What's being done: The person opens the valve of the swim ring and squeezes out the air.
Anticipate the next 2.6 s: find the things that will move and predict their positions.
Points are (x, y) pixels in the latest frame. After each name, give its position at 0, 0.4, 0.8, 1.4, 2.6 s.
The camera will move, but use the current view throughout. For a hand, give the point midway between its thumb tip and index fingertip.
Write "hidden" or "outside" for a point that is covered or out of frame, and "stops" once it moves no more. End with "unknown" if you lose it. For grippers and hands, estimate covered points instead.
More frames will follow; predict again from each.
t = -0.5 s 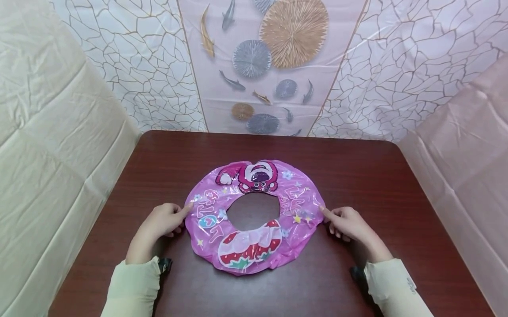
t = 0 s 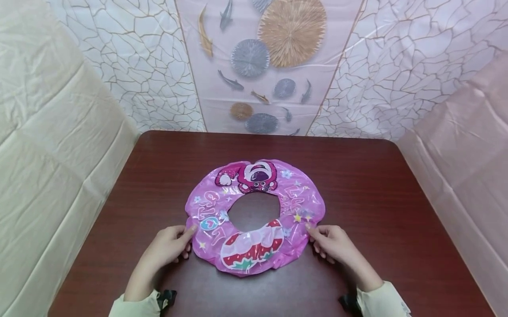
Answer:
left hand: (200, 235) (195, 236) (190, 236) (188, 236) unknown
right hand: (314, 235) (314, 234) (322, 237) (329, 243) unknown

